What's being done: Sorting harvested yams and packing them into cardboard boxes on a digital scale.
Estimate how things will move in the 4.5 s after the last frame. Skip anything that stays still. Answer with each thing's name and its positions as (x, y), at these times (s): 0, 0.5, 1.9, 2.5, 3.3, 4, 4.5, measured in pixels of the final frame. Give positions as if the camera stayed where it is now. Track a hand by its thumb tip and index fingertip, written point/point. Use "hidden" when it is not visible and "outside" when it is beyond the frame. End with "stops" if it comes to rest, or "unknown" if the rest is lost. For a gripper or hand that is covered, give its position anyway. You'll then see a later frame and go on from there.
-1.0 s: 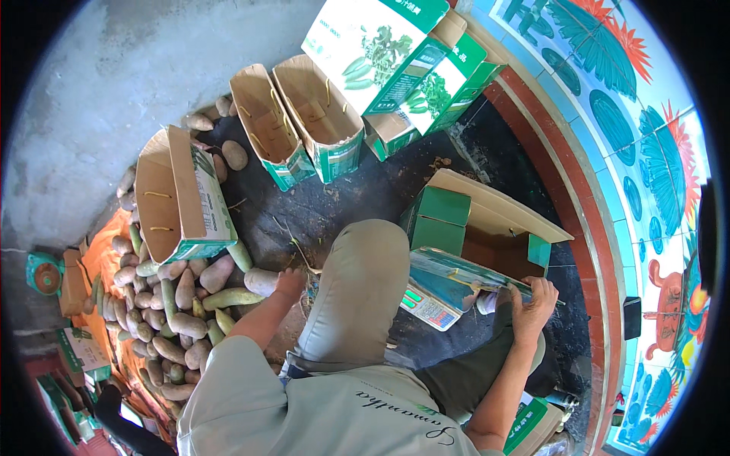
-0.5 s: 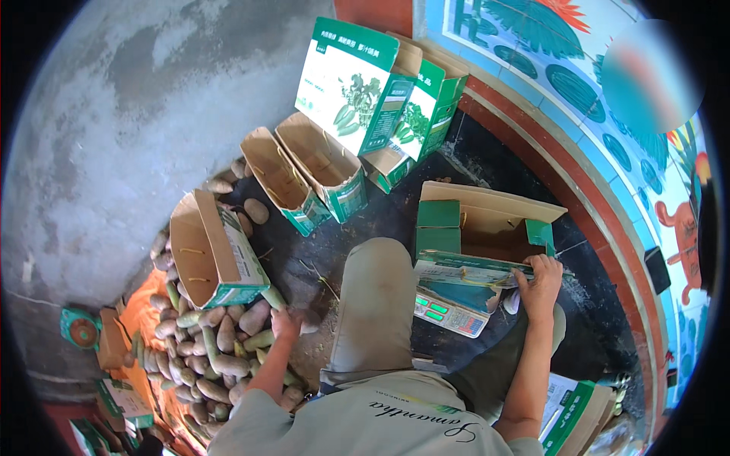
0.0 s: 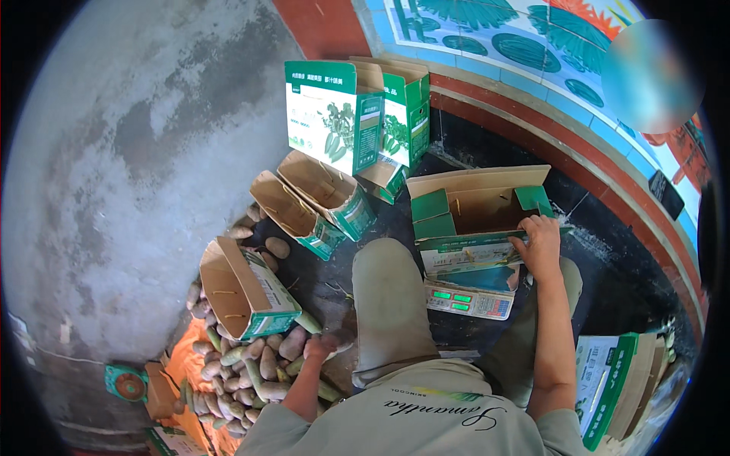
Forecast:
large purplish-brown yam: (336, 341) (329, 337) (480, 216) hidden hidden hidden hidden
left hand: (338, 350)/(319, 338) (329, 334)/(319, 335) (467, 220)/(456, 200) (442, 224)/(445, 212) (328, 382)/(323, 376) (317, 417)/(304, 406) (322, 407)/(301, 393)
right hand: (518, 241)/(526, 232) (512, 242)/(520, 235) (515, 248)/(520, 242) (516, 244)/(523, 237) (558, 220)/(562, 220) (599, 211)/(589, 215) (591, 215)/(582, 219)

